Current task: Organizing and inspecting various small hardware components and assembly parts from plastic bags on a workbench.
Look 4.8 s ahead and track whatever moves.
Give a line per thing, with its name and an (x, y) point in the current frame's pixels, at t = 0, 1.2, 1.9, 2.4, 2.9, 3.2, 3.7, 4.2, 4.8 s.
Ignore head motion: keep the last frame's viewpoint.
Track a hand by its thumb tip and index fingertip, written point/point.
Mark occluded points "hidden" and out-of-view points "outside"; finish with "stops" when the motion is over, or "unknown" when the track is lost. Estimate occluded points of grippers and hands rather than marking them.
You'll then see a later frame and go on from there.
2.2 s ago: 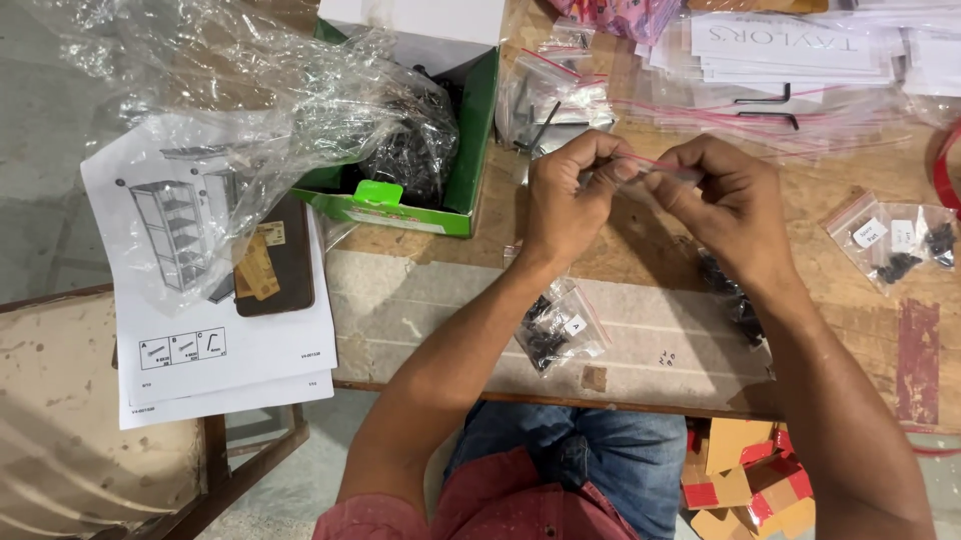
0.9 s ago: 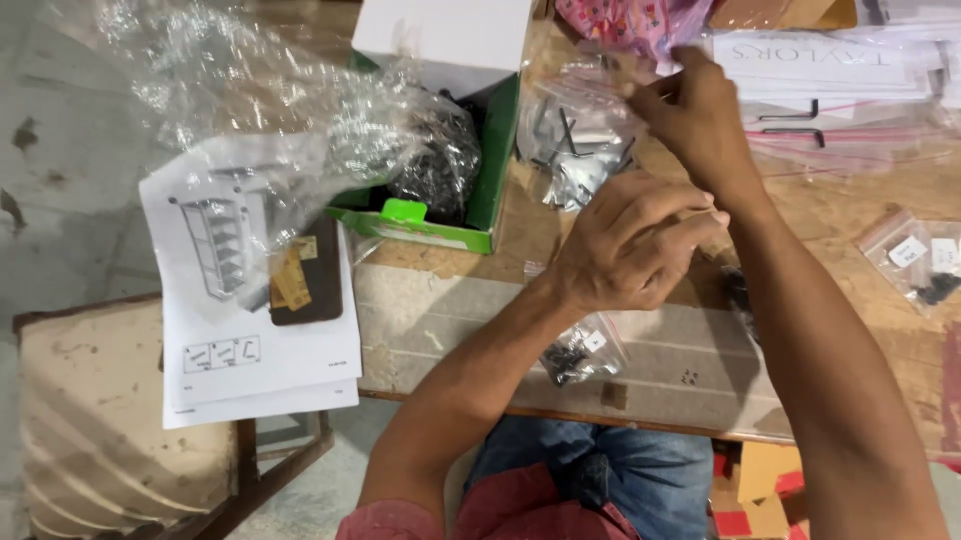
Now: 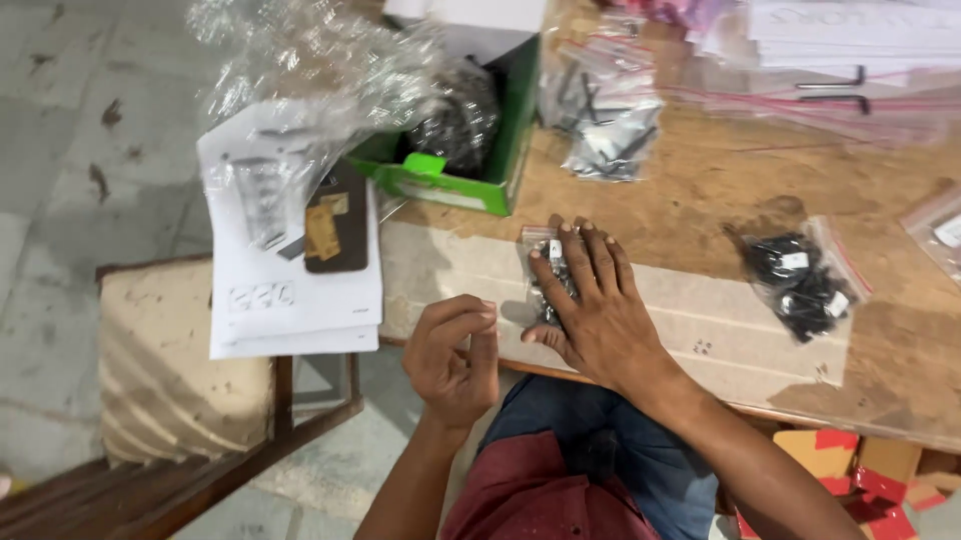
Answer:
small zip bag of screws labeled A: (559, 297) (515, 293) (515, 287) (510, 285) (518, 287) (518, 289) (523, 302) (531, 302) (532, 304)
small zip bag of screws labeled A: (547, 258) (486, 247) stops
left hand: (489, 316)/(485, 315) (519, 336)/(520, 322) (513, 329)/(510, 307) (509, 336)/(522, 295) (507, 338)/(523, 299) (529, 316)/(520, 287) (527, 298)/(532, 290) (527, 297)/(530, 282) (520, 292)/(527, 284)
right hand: (522, 340)/(534, 252) (586, 267)/(573, 258) (551, 301)/(555, 289) (550, 310)/(549, 250) (554, 289)/(548, 285) (551, 299)/(548, 282) (540, 316)/(548, 310) (542, 308)/(543, 301) (550, 301)/(546, 301)

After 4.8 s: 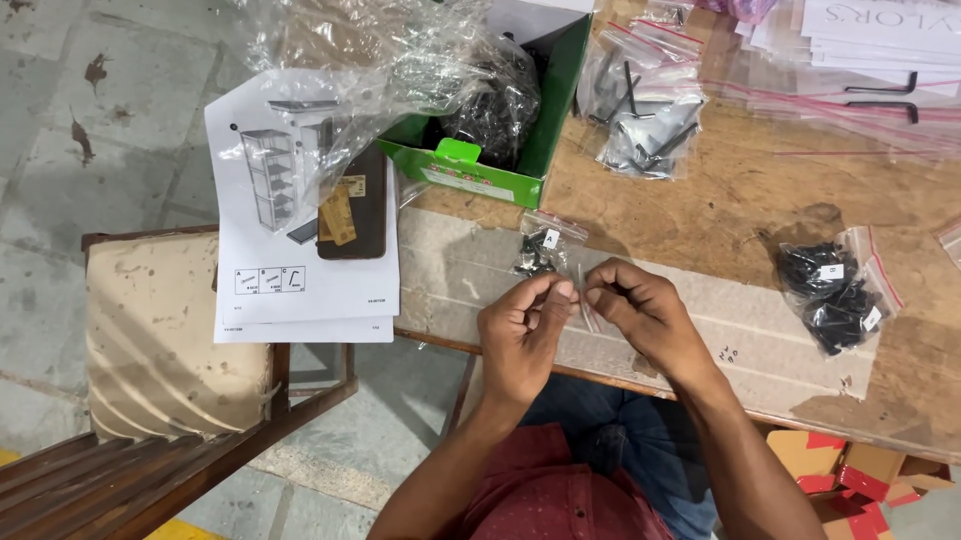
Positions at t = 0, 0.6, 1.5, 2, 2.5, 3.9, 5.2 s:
small zip bag of screws labeled A: (580, 303) (573, 302) (577, 304) (581, 297) (581, 296) (573, 301) (602, 298)
large clear plastic bag of black screws: (416, 63) (416, 63) (416, 63) (416, 63) (416, 63) (416, 63) (447, 56)
left hand: (568, 290)/(572, 282) (573, 297)/(568, 280) (585, 333)/(553, 253) (580, 325)/(561, 257) (579, 326)/(562, 263) (582, 325)/(558, 261) (414, 101)/outside
right hand: (591, 299)/(586, 299) (586, 303)/(608, 286) (633, 311)/(616, 301) (614, 308)/(604, 295) (618, 305)/(617, 305) (611, 319)/(610, 313) (681, 257)/(676, 235)

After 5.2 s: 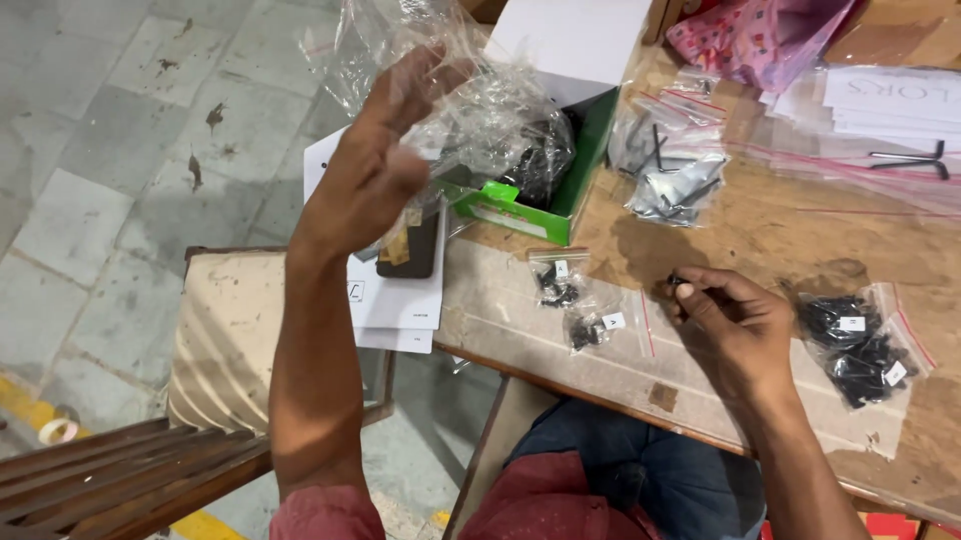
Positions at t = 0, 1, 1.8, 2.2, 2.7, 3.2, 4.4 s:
large clear plastic bag of black screws: (466, 112) (476, 101) (441, 129) (451, 123) (447, 125) stops
small black screw: (674, 280) (689, 281) (684, 274) (690, 274) (685, 272) (663, 289) (744, 250)
left hand: (435, 143)/(428, 51) (519, 126)/(531, 110) (517, 151)/(521, 151) (542, 141)/(544, 134) (528, 149)/(520, 134) (253, 282)/(250, 284) (723, 257)/(718, 231)
right hand: (685, 294)/(682, 273) (703, 294)/(688, 279) (697, 286)/(683, 273) (699, 283)/(686, 270) (695, 282)/(681, 274) (681, 297)/(673, 277) (753, 244)/(747, 238)

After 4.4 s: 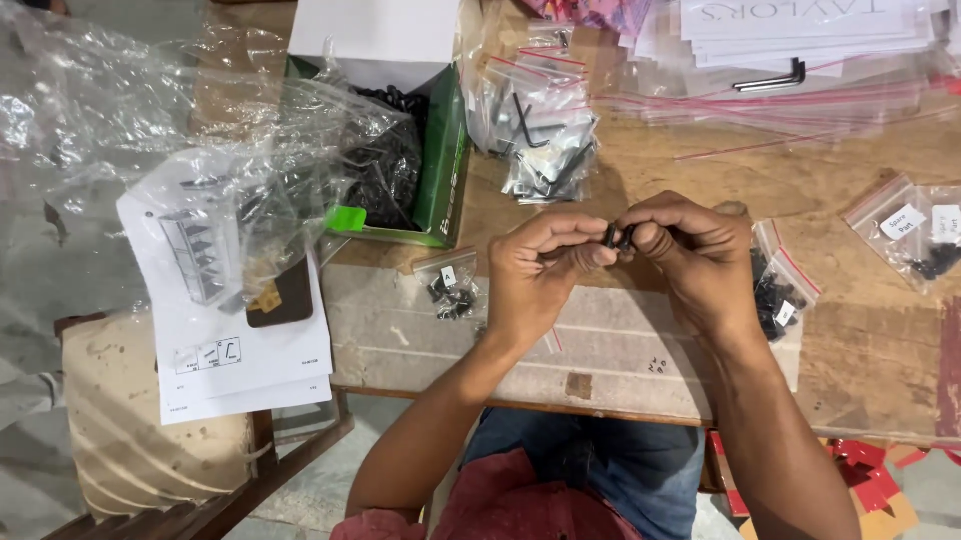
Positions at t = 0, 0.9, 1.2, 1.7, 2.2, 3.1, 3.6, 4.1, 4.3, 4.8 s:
small zip bag of screws labeled A: (550, 339) (550, 339) (550, 339) (550, 339) (550, 339) (550, 339) (511, 332) (496, 333) (496, 333) (498, 324)
small black screw: (626, 239) (622, 243) (627, 243) (574, 282) (539, 311) (542, 305) (539, 311) hidden hidden hidden
small black screw: (611, 235) (610, 239) (604, 236) (240, 443) (426, 377) hidden hidden hidden hidden hidden
left hand: (608, 250)/(599, 221) (600, 255)/(599, 231) (594, 256)/(592, 228) (248, 446)/(250, 422) (420, 385)/(439, 380) (478, 361)/(503, 350) (537, 366)/(498, 303) (535, 369)/(483, 299) (541, 376)/(480, 296) (499, 315)/(487, 300)
right hand: (633, 231)/(627, 225) (629, 238)/(623, 226) (631, 238)/(629, 233) (589, 272)/(583, 264) (556, 308)/(545, 300) (565, 303)/(555, 288) (557, 309)/(548, 297) (527, 337)/(509, 319) (532, 359)/(521, 335) (542, 343)/(540, 330)

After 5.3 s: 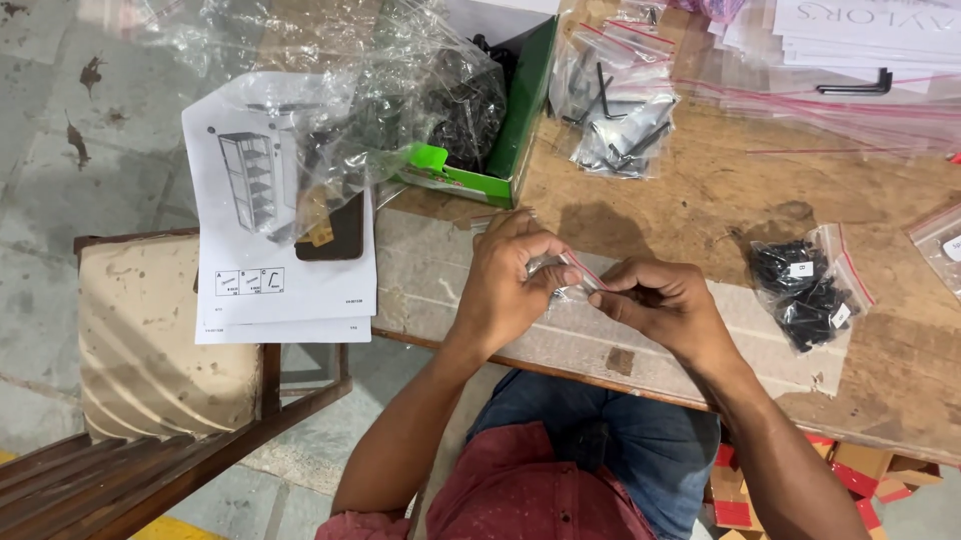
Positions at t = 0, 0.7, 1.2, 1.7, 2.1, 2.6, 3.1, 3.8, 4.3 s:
small zip bag of screws labeled A: (565, 280) (572, 288) (573, 290) (582, 281) (582, 284) (607, 261) (557, 263) stops
small black screw: hidden hidden hidden hidden hidden hidden (491, 295) (669, 248) (687, 238)
left hand: (579, 275)/(566, 256) (597, 286)/(590, 274) (587, 275)/(582, 271) (608, 276)/(589, 267) (607, 274)/(586, 270) (501, 239)/(508, 225) (466, 274)/(483, 247) (588, 318)/(597, 266) (575, 369)/(592, 359)
right hand: (601, 306)/(599, 300) (597, 301)/(605, 298) (596, 299)/(600, 291) (594, 297)/(605, 284) (593, 299)/(601, 284) (624, 258)/(630, 264) (614, 229)/(637, 207) (687, 268)/(687, 250) (711, 262)/(723, 226)

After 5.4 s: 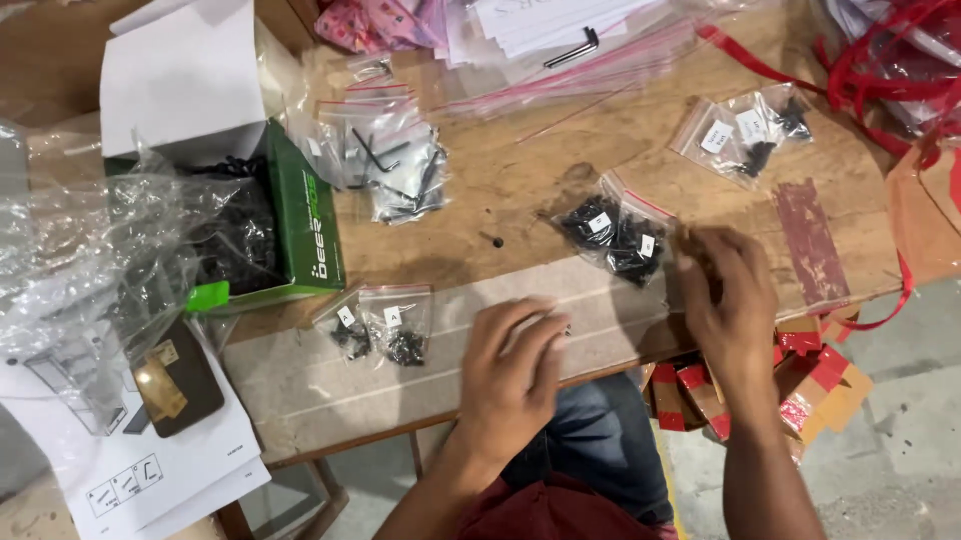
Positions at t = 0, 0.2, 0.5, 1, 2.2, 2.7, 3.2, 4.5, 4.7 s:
zip bag of black screws labeled B: (640, 247) (640, 247) (624, 244) (649, 229) (633, 270) (633, 277) (632, 272) (649, 261) (644, 263)
left hand: (559, 341)/(563, 316) (627, 269)/(610, 210) (600, 246)/(588, 199) (601, 250)/(594, 203) (662, 314)/(612, 215) (606, 274)/(626, 264) (598, 265)/(611, 252) (634, 281)/(648, 278) (635, 278)/(637, 254)
right hand: (694, 258)/(705, 228) (667, 219)/(677, 182) (622, 209)/(627, 192) (670, 187)/(672, 189) (650, 267)/(647, 264) (651, 278)/(644, 269) (634, 261)/(639, 249) (663, 243)/(660, 230) (663, 248)/(662, 231)

